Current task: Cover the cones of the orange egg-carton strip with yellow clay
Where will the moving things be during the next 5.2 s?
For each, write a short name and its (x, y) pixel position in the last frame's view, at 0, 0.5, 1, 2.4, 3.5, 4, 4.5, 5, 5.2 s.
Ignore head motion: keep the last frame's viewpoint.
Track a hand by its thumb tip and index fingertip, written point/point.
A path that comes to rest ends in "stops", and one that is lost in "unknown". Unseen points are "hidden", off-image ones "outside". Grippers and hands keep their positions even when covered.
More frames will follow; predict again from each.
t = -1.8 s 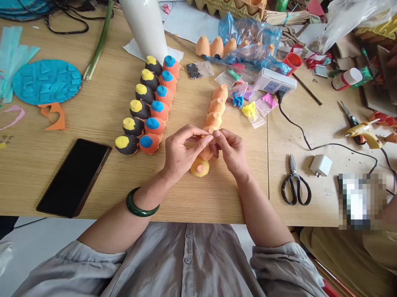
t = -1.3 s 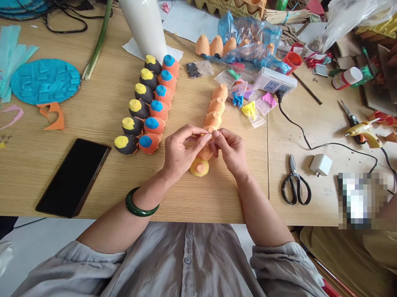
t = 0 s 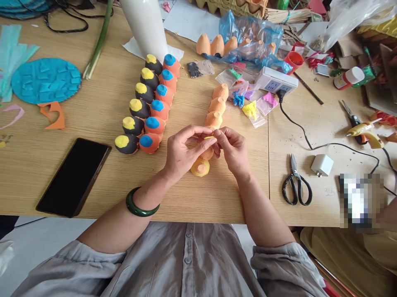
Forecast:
small piece of yellow clay: (210, 137) (210, 136) (212, 135) (213, 133) (212, 133) (209, 132) (211, 131) (216, 130) (215, 131)
left hand: (217, 139)/(212, 134) (216, 138)/(210, 138) (212, 133)/(210, 135) (215, 136)/(211, 135) (214, 135)/(210, 135) (206, 127)/(208, 127) (205, 128)/(206, 127) stops
right hand: (214, 128)/(215, 143) (216, 126)/(216, 145) (217, 125)/(214, 143) (212, 128)/(214, 142) (213, 128)/(214, 144) (216, 126)/(214, 138) (217, 125)/(214, 138) (222, 124)/(219, 137) (222, 126)/(218, 138)

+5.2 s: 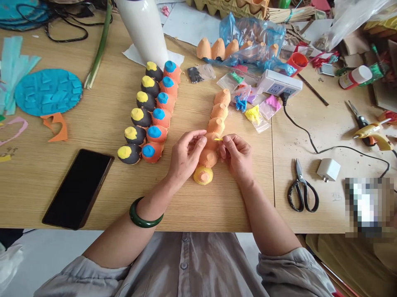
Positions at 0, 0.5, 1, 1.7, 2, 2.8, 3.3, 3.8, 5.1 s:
orange egg-carton strip: (215, 133) (215, 133) (215, 133) (215, 133) (215, 133) (218, 129) (209, 121) (210, 122) hidden
small piece of yellow clay: (218, 139) (220, 138) (219, 139) (210, 137) (210, 138) (236, 130) (230, 142) (228, 144) (224, 146)
left hand: (205, 137)/(206, 134) (198, 134)/(199, 130) (197, 136)/(198, 130) (193, 141)/(192, 135) (193, 140)/(193, 137) (225, 149)/(208, 120) (213, 132)/(208, 116) (214, 137)/(214, 147) unknown
right hand: (225, 135)/(221, 146) (226, 133)/(224, 147) (224, 134)/(222, 146) (214, 134)/(214, 145) (214, 134)/(214, 145) (241, 126)/(235, 140) (234, 139)/(229, 149) (232, 140)/(226, 146) (224, 148)/(223, 148)

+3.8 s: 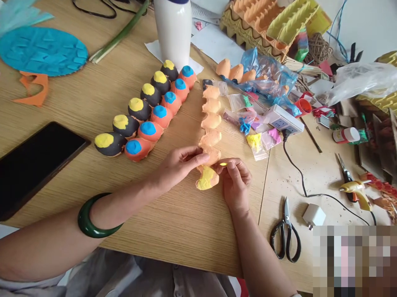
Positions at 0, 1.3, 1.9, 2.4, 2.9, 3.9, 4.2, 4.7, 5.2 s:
small piece of yellow clay: (223, 164) (218, 165) (215, 166) (212, 166) (211, 164) (213, 165) (212, 164) (213, 166) (210, 166)
right hand: (229, 161)/(221, 165) (218, 167)/(216, 166) (211, 167)/(212, 167) (211, 167)/(212, 167) (212, 167)/(214, 165) (217, 167)/(218, 165) (214, 168)/(217, 167) (213, 169)/(215, 168) (211, 170)/(213, 169)

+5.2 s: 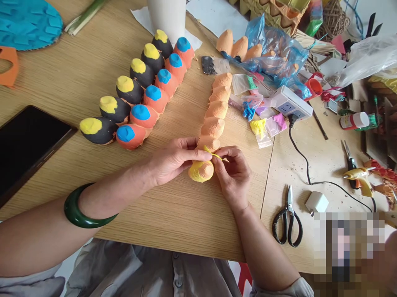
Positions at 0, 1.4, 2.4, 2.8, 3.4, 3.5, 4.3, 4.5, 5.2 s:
orange egg-carton strip: (213, 126) (212, 115) (191, 73) (198, 87) (209, 100) (214, 108) (234, 133) stops
small piece of yellow clay: (212, 153) (206, 138) (186, 105) (194, 113) (201, 133) (205, 139) (218, 167) (216, 167) (218, 171)
left hand: (216, 154)/(212, 149) (211, 139)/(214, 137) (190, 110)/(192, 106) (195, 116)/(197, 119) (207, 137)/(212, 133) (211, 146)/(217, 137) (223, 169)/(220, 168) (223, 173)/(216, 167) (224, 167)/(218, 170)
right hand: (213, 158)/(215, 157) (232, 149)/(231, 147) (209, 125)/(205, 128) (215, 146)/(210, 147) (234, 108)/(228, 117) (233, 121)/(220, 130) (230, 140)/(215, 140) (226, 140)/(214, 140) (231, 141)/(216, 141)

